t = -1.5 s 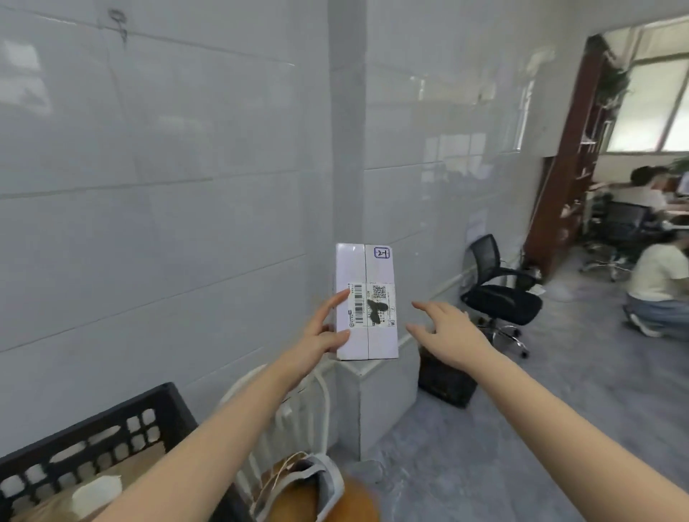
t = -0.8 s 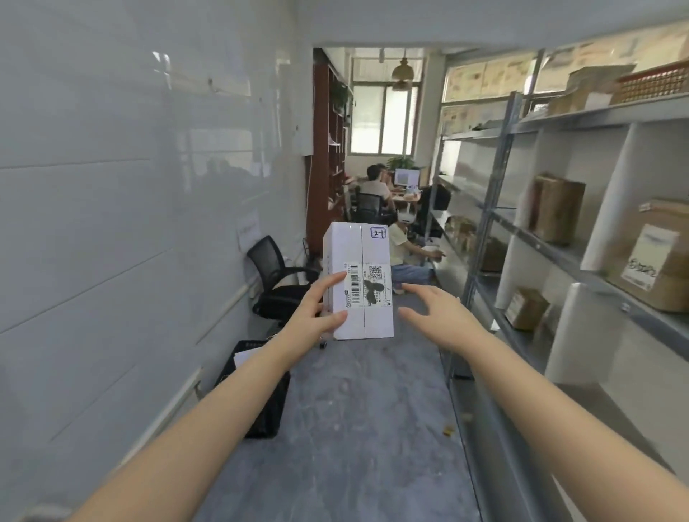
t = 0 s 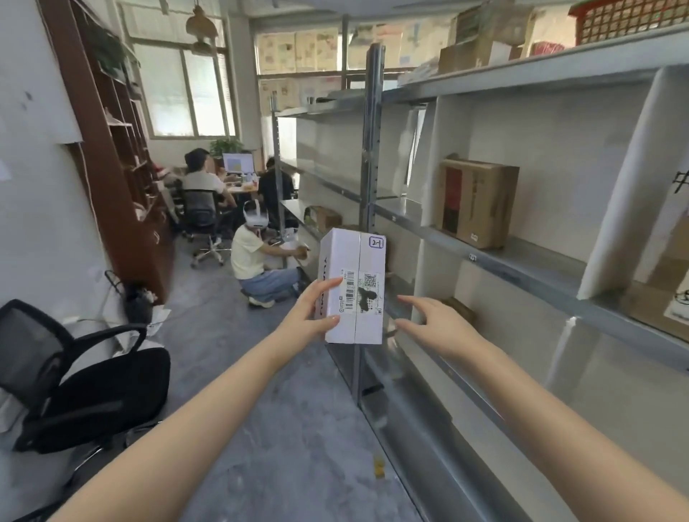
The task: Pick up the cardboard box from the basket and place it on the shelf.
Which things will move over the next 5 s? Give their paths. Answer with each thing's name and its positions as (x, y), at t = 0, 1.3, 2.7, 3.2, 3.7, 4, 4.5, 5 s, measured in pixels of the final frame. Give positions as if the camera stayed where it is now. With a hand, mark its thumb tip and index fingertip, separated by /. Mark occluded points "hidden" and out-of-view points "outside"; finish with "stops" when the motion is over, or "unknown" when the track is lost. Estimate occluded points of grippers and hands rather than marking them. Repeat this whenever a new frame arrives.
white box with black top: (353, 286) (339, 245) (390, 272) (389, 270) (389, 270) (389, 270) (389, 270) hidden
left hand: (339, 316)/(343, 280) (324, 252)/(330, 236) (373, 282)/(379, 270) (364, 282)/(374, 272) (349, 257)/(362, 250) (345, 264)/(364, 259) (367, 328)/(399, 328) outside
right hand: (397, 317)/(399, 293) (337, 260)/(344, 249) (379, 286)/(387, 275) (371, 286)/(383, 278) (355, 260)/(372, 257) (353, 274)/(373, 275) (362, 333)/(389, 344) outside

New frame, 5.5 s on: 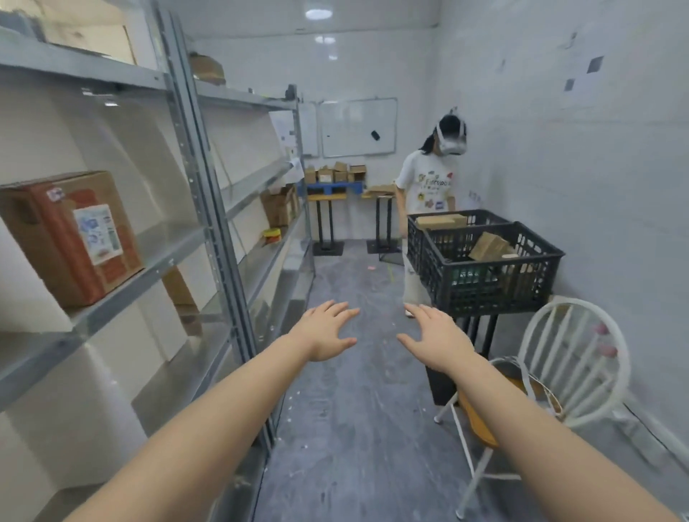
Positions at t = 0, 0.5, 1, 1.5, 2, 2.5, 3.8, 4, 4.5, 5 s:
small brown cardboard box: (489, 248) (489, 248) (489, 248) (489, 248) (489, 248) (486, 247) (481, 235) (479, 218) (477, 181) (481, 176)
left hand: (358, 335)/(356, 303) (398, 264)/(402, 251) (412, 232)/(416, 222) (434, 224)/(443, 217) (458, 239)/(467, 234) (470, 247)/(478, 241) (461, 232)/(476, 225) (460, 216)/(474, 207) (457, 183)/(469, 167) (459, 171)/(472, 164)
right hand: (396, 332)/(406, 302) (430, 269)/(441, 256) (428, 236)/(438, 227) (454, 231)/(469, 228) (473, 243)/(485, 240) (476, 248)/(486, 244) (466, 235)/(480, 226) (464, 217)/(473, 209) (465, 182)/(466, 176) (465, 177)/(469, 171)

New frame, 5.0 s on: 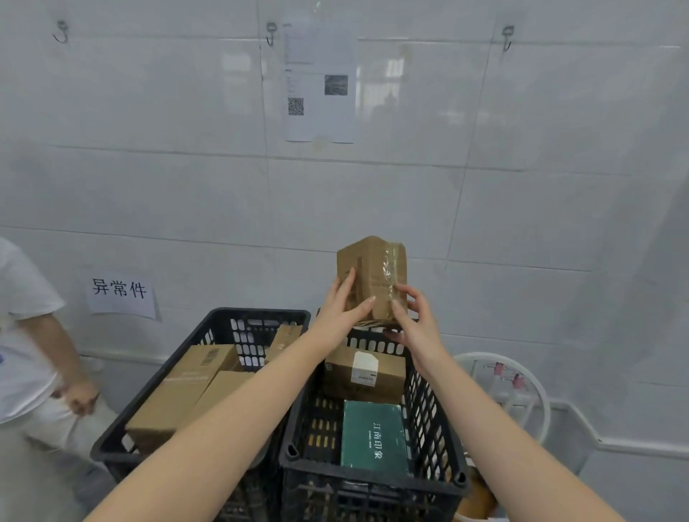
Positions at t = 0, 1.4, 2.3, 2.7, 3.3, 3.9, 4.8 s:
small brown cardboard box: (371, 281) (375, 273) (395, 275) (529, 304) outside hidden hidden
left hand: (377, 297)/(353, 266) (364, 290)/(368, 264) (389, 305)/(390, 267) (518, 334)/(527, 296) outside unknown
right hand: (389, 301)/(393, 286) (389, 299)/(394, 275) (435, 303)/(443, 279) (570, 348)/(583, 326) outside unknown

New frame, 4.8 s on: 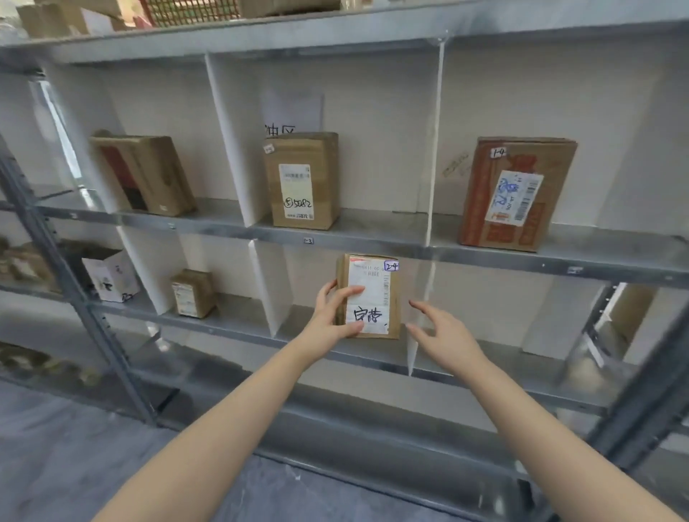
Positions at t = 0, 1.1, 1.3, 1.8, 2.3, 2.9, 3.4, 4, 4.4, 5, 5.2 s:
small brown cardboard box: (368, 296) (498, 357) (483, 350) (462, 340) (463, 334) (463, 334) hidden hidden hidden hidden hidden
left hand: (363, 324)/(364, 290) (479, 377)/(488, 352) (462, 368)/(473, 350) (445, 368)/(448, 342) (446, 376)/(442, 353) (678, 447)/(683, 413) outside unknown
right hand: (409, 323)/(410, 300) (521, 385)/(511, 361) (495, 370)/(494, 356) (472, 373)/(472, 352) (482, 373)/(480, 355) outside unknown

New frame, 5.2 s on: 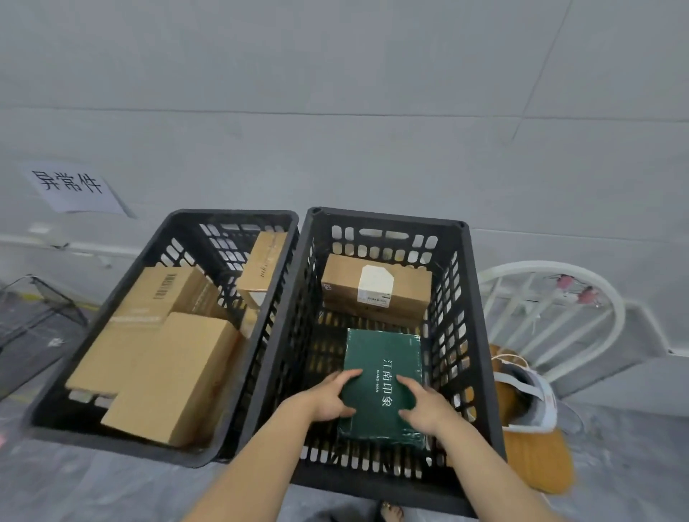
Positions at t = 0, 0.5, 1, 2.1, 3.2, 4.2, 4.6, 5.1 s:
dark green box: (382, 385) (382, 365) (389, 218) (389, 112) (393, 116) (443, 109) (467, 98) (460, 143)
left hand: (354, 410)/(361, 369) (349, 387)/(359, 341) (358, 254)/(353, 197) (363, 148)/(365, 98) (335, 150)/(333, 97) (399, 162)/(400, 82) (426, 165)/(430, 83) (410, 194)/(408, 129)
right hand: (398, 407)/(394, 371) (402, 399)/(398, 353) (422, 255)/(420, 205) (447, 166)/(455, 126) (443, 156)/(446, 125) (471, 182)/(494, 113) (489, 179)/(513, 108) (542, 197)/(558, 158)

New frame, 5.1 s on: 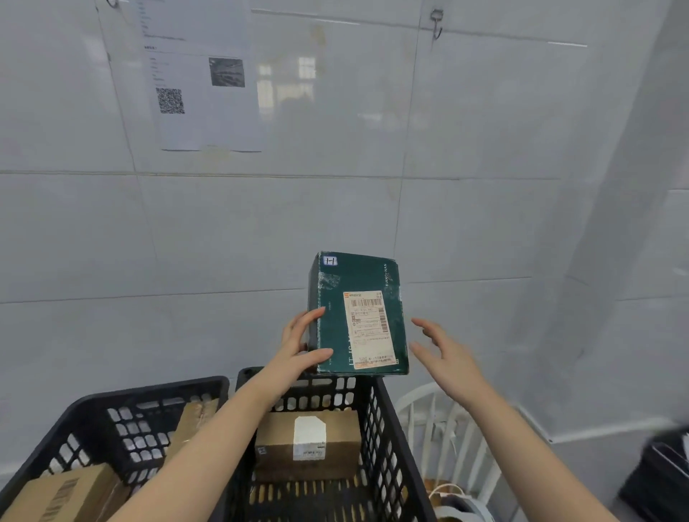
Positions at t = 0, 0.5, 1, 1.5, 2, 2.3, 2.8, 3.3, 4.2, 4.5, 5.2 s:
dark green box: (357, 313) (505, 367) outside outside hidden hidden hidden hidden hidden hidden hidden
left hand: (333, 350)/(325, 308) (463, 401)/(458, 347) outside outside outside outside unknown
right hand: (410, 340)/(412, 316) (594, 436)/(601, 402) outside unknown

